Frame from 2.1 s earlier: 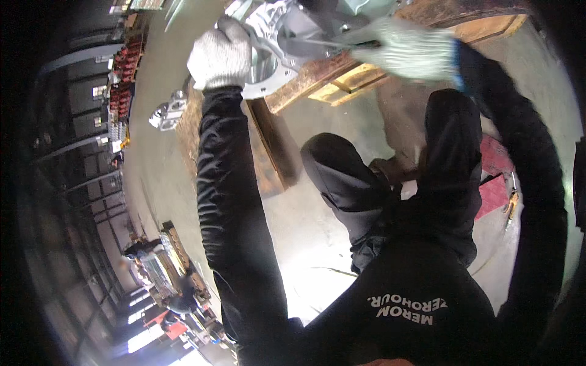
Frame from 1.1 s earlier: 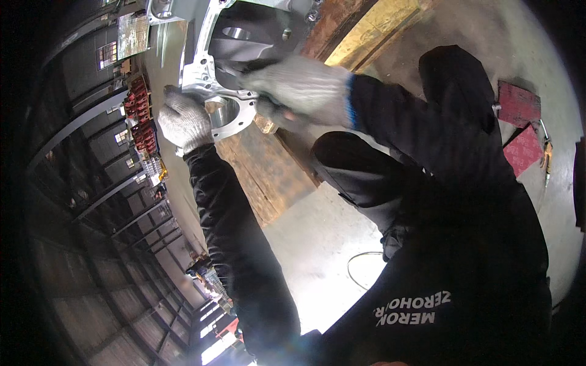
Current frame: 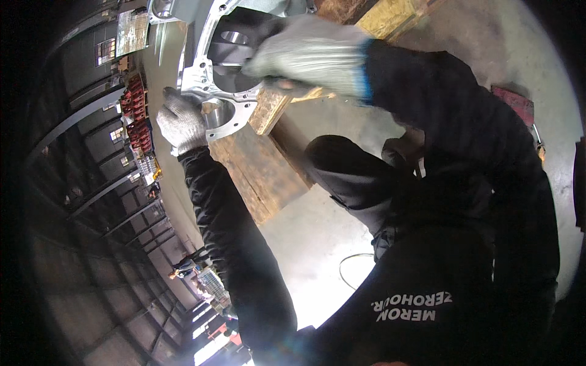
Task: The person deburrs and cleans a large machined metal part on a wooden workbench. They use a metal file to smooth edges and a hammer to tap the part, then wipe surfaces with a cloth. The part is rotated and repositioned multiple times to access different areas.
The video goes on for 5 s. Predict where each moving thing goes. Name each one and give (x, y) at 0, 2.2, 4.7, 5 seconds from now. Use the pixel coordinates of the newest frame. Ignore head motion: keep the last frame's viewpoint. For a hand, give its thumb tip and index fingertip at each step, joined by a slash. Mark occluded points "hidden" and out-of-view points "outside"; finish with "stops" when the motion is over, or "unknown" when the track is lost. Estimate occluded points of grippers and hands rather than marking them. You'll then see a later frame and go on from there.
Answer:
metal file with green and black handle: (243, 65) (246, 76) (265, 60) (285, 60)
left hand: (176, 87)/(176, 102) (286, 83)/(273, 70) (277, 64)/(305, 51) (290, 66)/(327, 58)
right hand: (257, 67)/(264, 70) (256, 80)/(268, 86) (281, 65)/(281, 57) (305, 69)/(301, 62)

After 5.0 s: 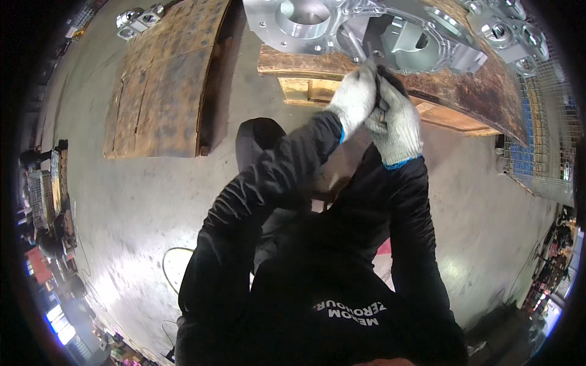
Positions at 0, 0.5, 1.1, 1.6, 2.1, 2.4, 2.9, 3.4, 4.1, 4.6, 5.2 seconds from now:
metal file with green and black handle: (368, 64) (373, 71) (361, 63) (355, 57) (351, 65) (350, 58) (367, 41) (356, 70) (421, 104) (416, 59) (423, 82)
left hand: (365, 70)/(377, 90) (367, 68)/(362, 75) outside outside outside outside outside outside outside stops
right hand: (382, 85)/(373, 76) (388, 92)/(379, 83) (369, 88)/(365, 72) (360, 82)/(360, 68) (354, 72)/(336, 76) (350, 66)/(334, 79) (369, 56)/(356, 64) (360, 83)/(350, 96) (425, 120)/(418, 104) (416, 67)/(411, 57) (418, 97)/(427, 84)

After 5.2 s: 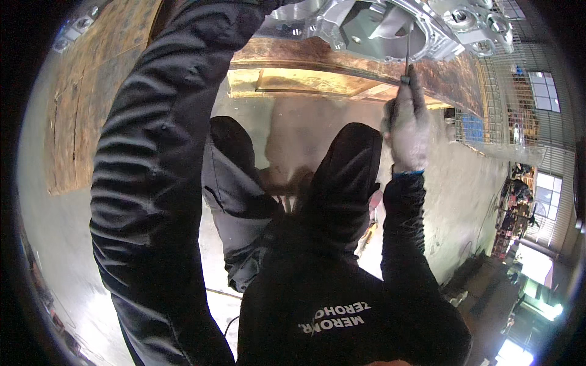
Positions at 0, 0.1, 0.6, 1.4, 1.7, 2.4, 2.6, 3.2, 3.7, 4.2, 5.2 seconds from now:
metal file with green and black handle: (407, 73) (412, 76) (396, 81) (402, 53) (397, 64) (399, 67) (403, 70) (399, 64) (396, 65) (396, 79) (402, 83)
right hand: (404, 89)/(408, 75) (411, 91)/(412, 81) (372, 108)/(388, 92) (402, 66)/(398, 50) (390, 77)/(392, 63) (397, 79)/(395, 64) (400, 79)/(397, 63) (398, 77)/(396, 63) (390, 78)/(392, 65) (392, 87)/(389, 73) (406, 93)/(387, 81)

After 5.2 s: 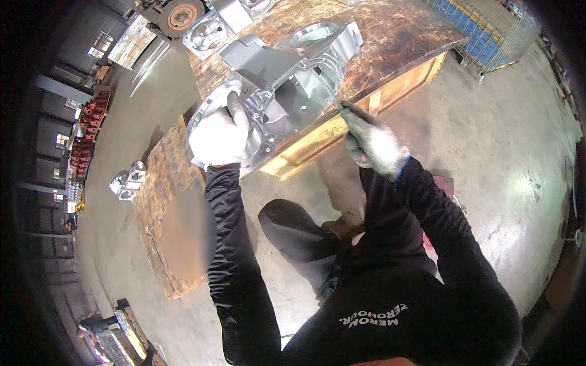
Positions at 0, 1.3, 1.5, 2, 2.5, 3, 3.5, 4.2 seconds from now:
metal file with green and black handle: (341, 107) (350, 105) (347, 100) (343, 96) (325, 87) (329, 88) (337, 88) (339, 91)
left hand: (232, 96)/(228, 109) (343, 100)/(333, 102) (344, 102)/(331, 101) (331, 103)/(326, 92) (241, 81)/(238, 102) (244, 85)/(246, 99) (245, 81)/(241, 98) (235, 82)/(229, 109)
right hand: (344, 114)/(336, 114) (355, 99)/(356, 104) (353, 99)/(352, 104) (363, 97)/(366, 100) (331, 88)/(336, 94) (334, 84)/(334, 92) (339, 84)/(340, 93) (340, 93)/(338, 101)

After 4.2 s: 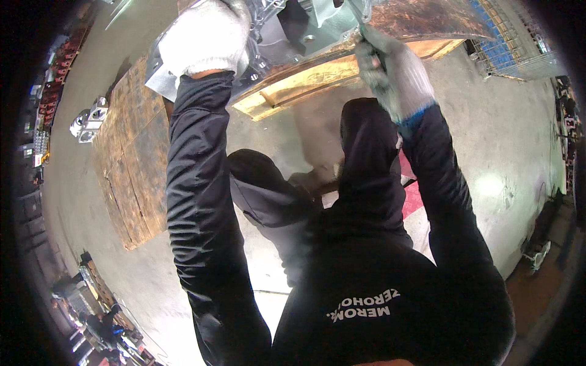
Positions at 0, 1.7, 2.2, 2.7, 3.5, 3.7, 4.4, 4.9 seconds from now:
metal file with green and black handle: (362, 26) (354, 18) (351, 15) (355, 29) (357, 16) (356, 25) (347, 8) (354, 28)
left hand: outside/(209, 22) outside/(230, 10) outside/(227, 3) outside/(232, 14) outside/(219, 17) outside/(215, 23) outside/(233, 9) (253, 3)/(232, 23)
right hand: (362, 28)/(357, 37) (358, 33)/(353, 32) (362, 31)/(355, 26) (370, 34)/(359, 40) (365, 12)/(359, 17) (360, 28)/(354, 30) (357, 30)/(351, 20) (361, 37)/(349, 50)

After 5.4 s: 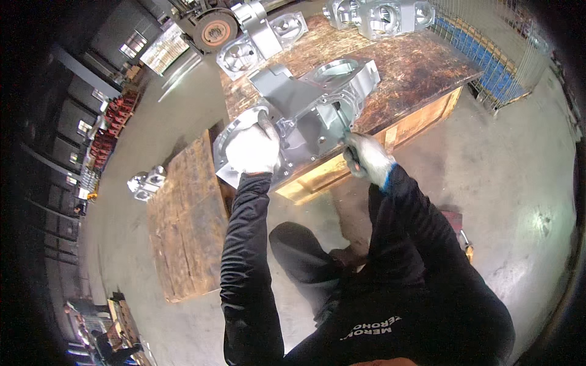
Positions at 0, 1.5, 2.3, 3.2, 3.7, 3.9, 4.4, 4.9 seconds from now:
metal file with green and black handle: (348, 131) (378, 113) (447, 161) (435, 261) (428, 250) (432, 247) stops
left hand: (262, 116)/(260, 125) (257, 125)/(257, 125) (263, 126)/(248, 122) (247, 141)/(244, 140) (243, 165)/(234, 149) (214, 161)/(210, 148) (177, 152)/(181, 156) (179, 155)/(177, 152)
right hand: (346, 136)/(343, 147) (382, 116)/(371, 129) (447, 165)/(439, 172) (425, 259)/(428, 263) (424, 259)/(428, 257) (427, 255)/(432, 251) (428, 279)/(438, 278) (446, 253)/(459, 252)

